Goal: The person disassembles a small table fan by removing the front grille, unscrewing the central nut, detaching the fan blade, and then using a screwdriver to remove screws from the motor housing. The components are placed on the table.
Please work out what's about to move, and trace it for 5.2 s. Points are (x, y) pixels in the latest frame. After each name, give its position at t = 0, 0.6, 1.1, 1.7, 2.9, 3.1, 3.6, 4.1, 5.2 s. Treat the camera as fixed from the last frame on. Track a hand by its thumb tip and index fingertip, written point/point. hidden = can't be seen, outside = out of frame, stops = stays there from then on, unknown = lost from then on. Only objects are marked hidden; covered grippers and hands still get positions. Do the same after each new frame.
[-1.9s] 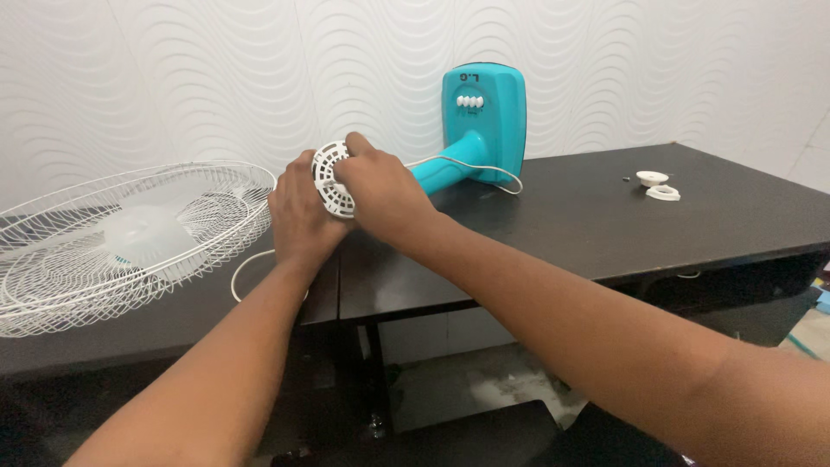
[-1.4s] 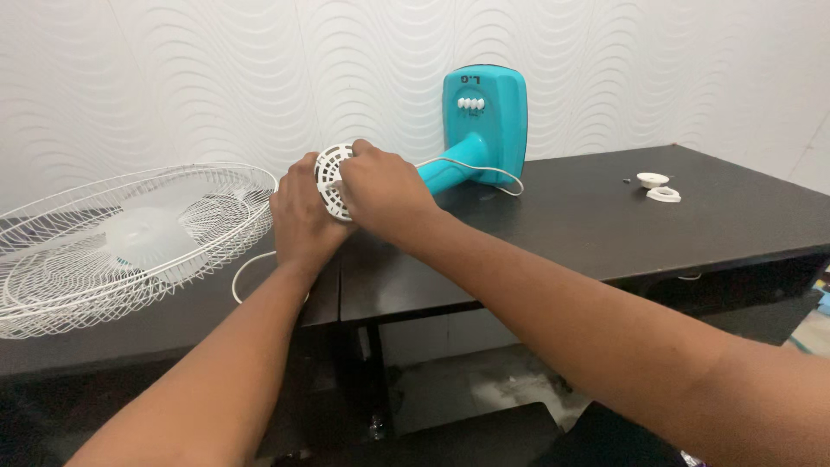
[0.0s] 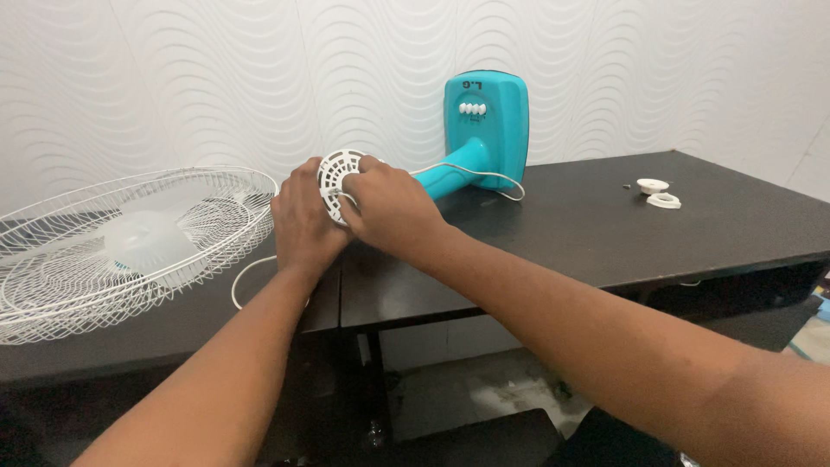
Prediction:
teal table fan body with white motor: (437, 179) (439, 180) (440, 177) (445, 176) (447, 175) (447, 175) (449, 173) (458, 166) (450, 173)
green-handled screwdriver: hidden hidden hidden hidden hidden hidden hidden (359, 147) (368, 161)
right hand: (349, 201)/(358, 203) (353, 202)/(360, 197) (364, 201)/(366, 196) (348, 187)/(365, 183) (356, 191)/(374, 188) (366, 195)/(369, 186) (360, 196)/(372, 186) (355, 177)/(370, 160) (365, 181)/(378, 165)

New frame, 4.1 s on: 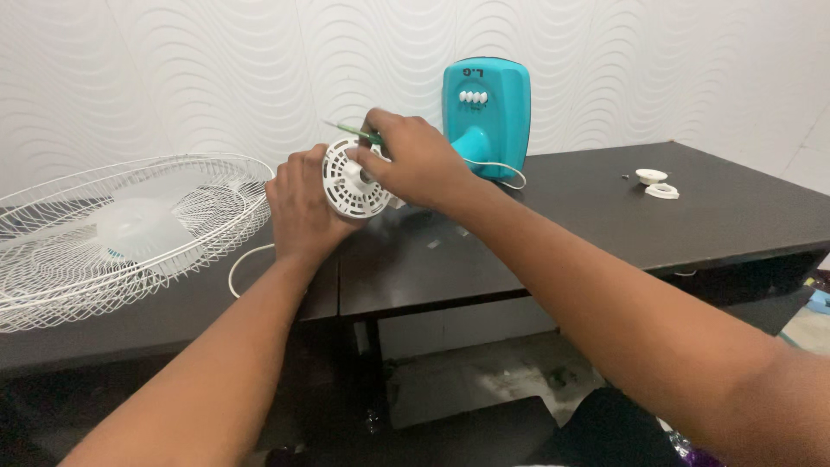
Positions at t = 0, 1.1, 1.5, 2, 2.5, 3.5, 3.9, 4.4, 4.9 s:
teal table fan body with white motor: (459, 153) (451, 160) (440, 167) (442, 168) (440, 168) (451, 160) (449, 161) (452, 161) (458, 156)
green-handled screwdriver: (358, 132) (368, 147) (389, 204) (381, 204) (379, 199) (371, 177) (365, 175) (371, 174) (380, 171)
right hand: (354, 163)/(370, 146) (365, 167)/(378, 151) (379, 205)/(382, 198) (375, 210)/(378, 195) (379, 209)/(375, 194) (366, 182)/(373, 172) (364, 184)/(368, 172) (372, 188)/(367, 176) (377, 178)/(382, 167)

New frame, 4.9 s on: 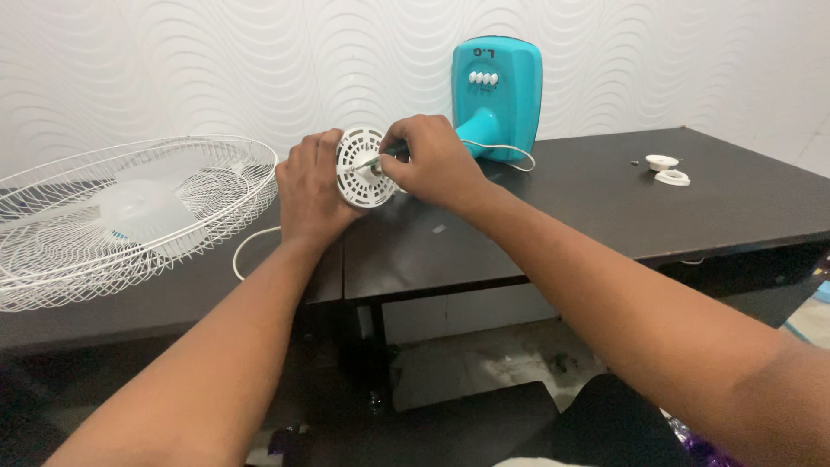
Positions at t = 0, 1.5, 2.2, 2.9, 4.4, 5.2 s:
teal table fan body with white motor: (464, 140) (462, 140) (461, 140) (451, 150) (464, 143) (459, 143)
green-handled screwdriver: (385, 154) (386, 155) (385, 128) (359, 140) (389, 161) (381, 164)
right hand: (382, 162)/(387, 150) (380, 169)/(381, 160) (391, 145)/(373, 138) (353, 177)/(360, 168) (386, 163)/(385, 156) (382, 173)/(376, 163)

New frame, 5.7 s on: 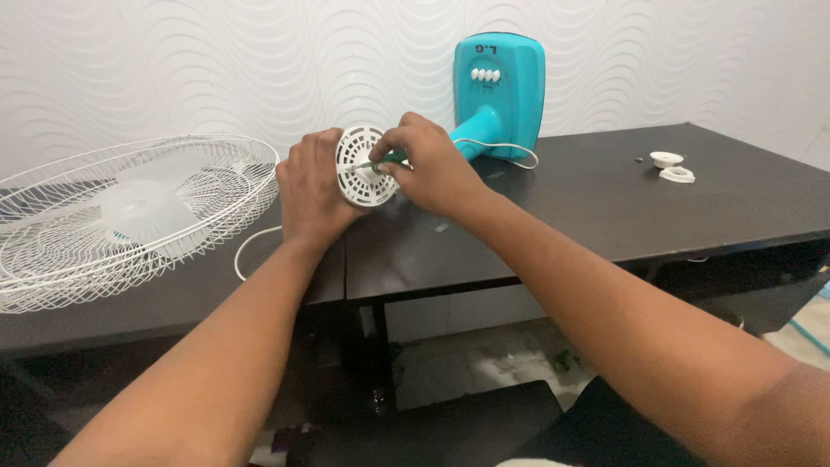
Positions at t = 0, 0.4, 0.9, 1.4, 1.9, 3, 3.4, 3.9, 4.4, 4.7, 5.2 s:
teal table fan body with white motor: (462, 139) (463, 138) (468, 136) (456, 147) (452, 150) (454, 145) (450, 151) (451, 153) (451, 153) (450, 148) (455, 145)
green-handled screwdriver: (384, 160) (386, 158) (388, 156) (368, 121) (358, 134) (363, 121) (501, 104) (582, 179) (572, 178) stops
left hand: (383, 193)/(340, 131) (381, 192)/(339, 130) (384, 194)/(339, 131) (378, 193)/(339, 130) (378, 188)/(340, 130) (384, 190)/(341, 130) (386, 192)/(343, 133) (385, 192)/(344, 138) (340, 197)/(334, 131) (325, 196)/(328, 139) (407, 146)/(417, 110)
right hand: (383, 172)/(378, 161) (389, 170)/(385, 159) (393, 159)/(389, 154) (364, 169)/(367, 155) (355, 174)/(363, 168) (364, 170)/(377, 156) (488, 147)/(500, 142) (572, 200)/(585, 201) (562, 201)/(573, 200) stops

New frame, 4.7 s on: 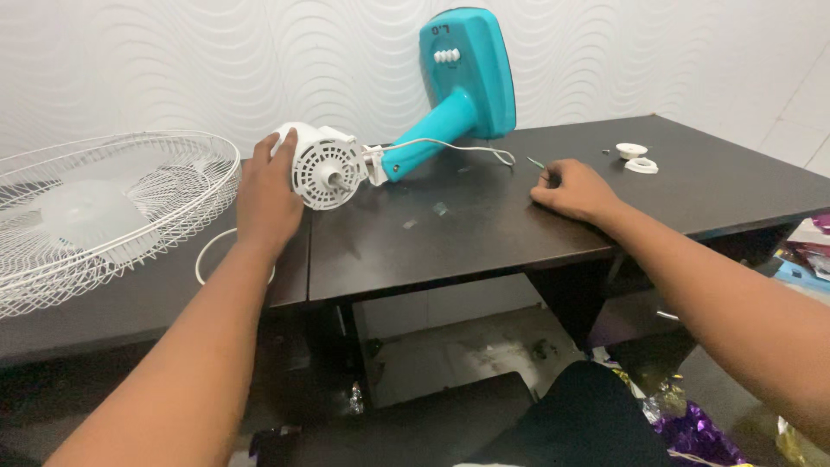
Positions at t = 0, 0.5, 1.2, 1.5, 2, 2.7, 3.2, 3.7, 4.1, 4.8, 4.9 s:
green-handled screwdriver: (545, 170) (546, 169) (531, 168) (530, 168) (594, 124) (650, 118) (603, 138) (551, 106) (311, 202) (310, 209) (309, 209)
white wire fan grille with blade: (80, 221) (80, 221) (80, 221) (80, 221) (80, 221) (80, 221) (80, 221) (80, 221) (41, 225) outside outside
left hand: (291, 193)/(291, 134) (372, 138)/(381, 101) (521, 195)/(512, 185) (516, 190)/(508, 185) (504, 177)/(496, 177) (502, 176)/(494, 178) (496, 171)/(489, 172) (342, 141)/(332, 136) (236, 206)/(238, 191) (31, 264)/(32, 255) (13, 269)/(7, 260)
right hand: (537, 193)/(548, 192) (537, 190)/(544, 189) (532, 188)/(529, 189) (529, 185)/(527, 188) (594, 136)/(602, 125) (634, 127)/(642, 136) (612, 152)/(614, 151) (538, 117)/(538, 114) (297, 212)/(295, 209) (299, 221)/(295, 218) (298, 222)/(296, 220)

